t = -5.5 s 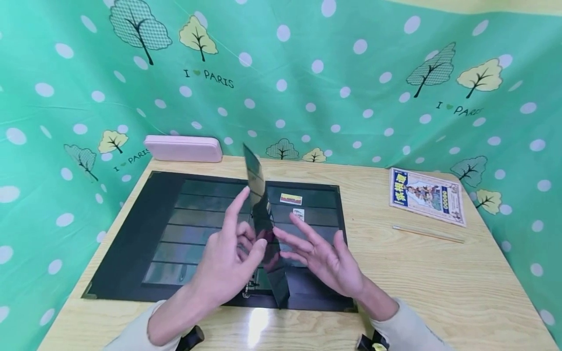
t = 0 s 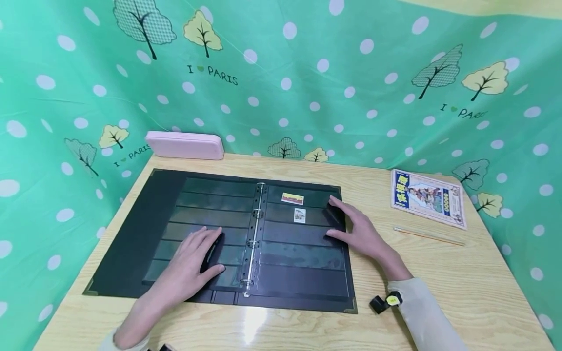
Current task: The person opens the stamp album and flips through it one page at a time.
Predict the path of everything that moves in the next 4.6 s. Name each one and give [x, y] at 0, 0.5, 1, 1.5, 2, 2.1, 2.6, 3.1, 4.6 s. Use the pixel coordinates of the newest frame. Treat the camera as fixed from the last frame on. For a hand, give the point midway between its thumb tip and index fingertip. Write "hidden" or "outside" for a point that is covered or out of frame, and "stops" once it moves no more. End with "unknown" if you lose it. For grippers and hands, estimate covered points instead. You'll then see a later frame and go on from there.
black album page with yellow-red and white stamps: [300, 236] [300, 236] [300, 237] [300, 236] [301, 235] [302, 233] [298, 230] [287, 225] [253, 217]
left hand: [218, 249] [216, 250] [216, 251] [216, 251] [216, 251] [216, 251] [213, 239] [238, 226] [242, 183]
right hand: [326, 216] [328, 213] [326, 216] [323, 216] [335, 202] [339, 198] [352, 194] [353, 202] [336, 203]

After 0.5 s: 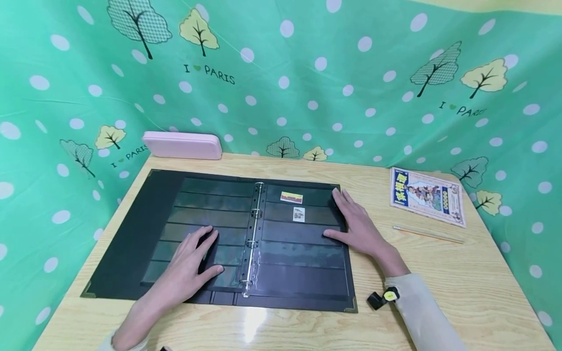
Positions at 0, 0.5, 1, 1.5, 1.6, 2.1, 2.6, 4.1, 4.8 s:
black album page with yellow-red and white stamps: [299, 235] [299, 237] [299, 235] [300, 235] [300, 233] [297, 230] [285, 225] [251, 218] [225, 216]
left hand: [214, 251] [214, 251] [215, 251] [215, 251] [214, 252] [211, 240] [236, 226] [239, 183] [204, 191]
right hand: [326, 212] [325, 215] [322, 216] [333, 201] [337, 197] [350, 193] [351, 202] [335, 202] [336, 197]

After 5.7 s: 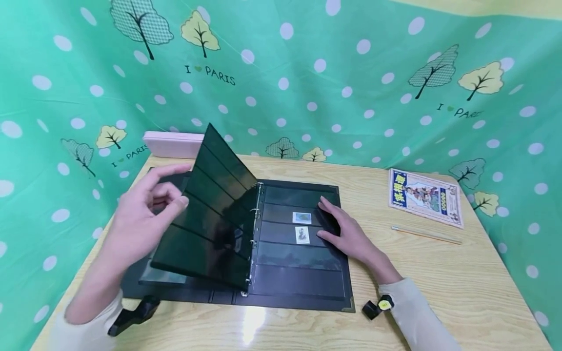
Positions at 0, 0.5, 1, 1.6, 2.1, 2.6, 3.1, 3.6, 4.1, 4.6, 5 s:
black album page with yellow-red and white stamps: [212, 216] [195, 220] [198, 227] [201, 230] stops
left hand: [183, 183] [148, 195] [147, 218] [152, 228] [154, 224] [209, 230] [216, 235] stops

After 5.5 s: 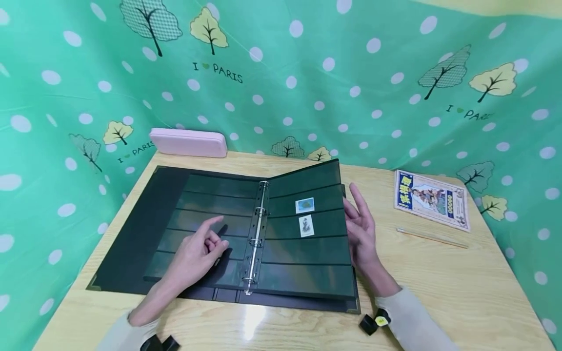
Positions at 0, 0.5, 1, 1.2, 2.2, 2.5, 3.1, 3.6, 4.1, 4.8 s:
black album page with blue and white stamps: [304, 228] [297, 226] [290, 228] [288, 231] [255, 218] [242, 216] [227, 214] [215, 212] [202, 219] [207, 229]
left hand: [220, 232] [242, 223] [267, 204] [275, 213] [226, 187] [215, 186] [192, 172] [175, 170] [148, 188] [153, 219]
right hand: [346, 202] [337, 208] [314, 225] [308, 230] [326, 207] [321, 211] [311, 222] [310, 223] unknown

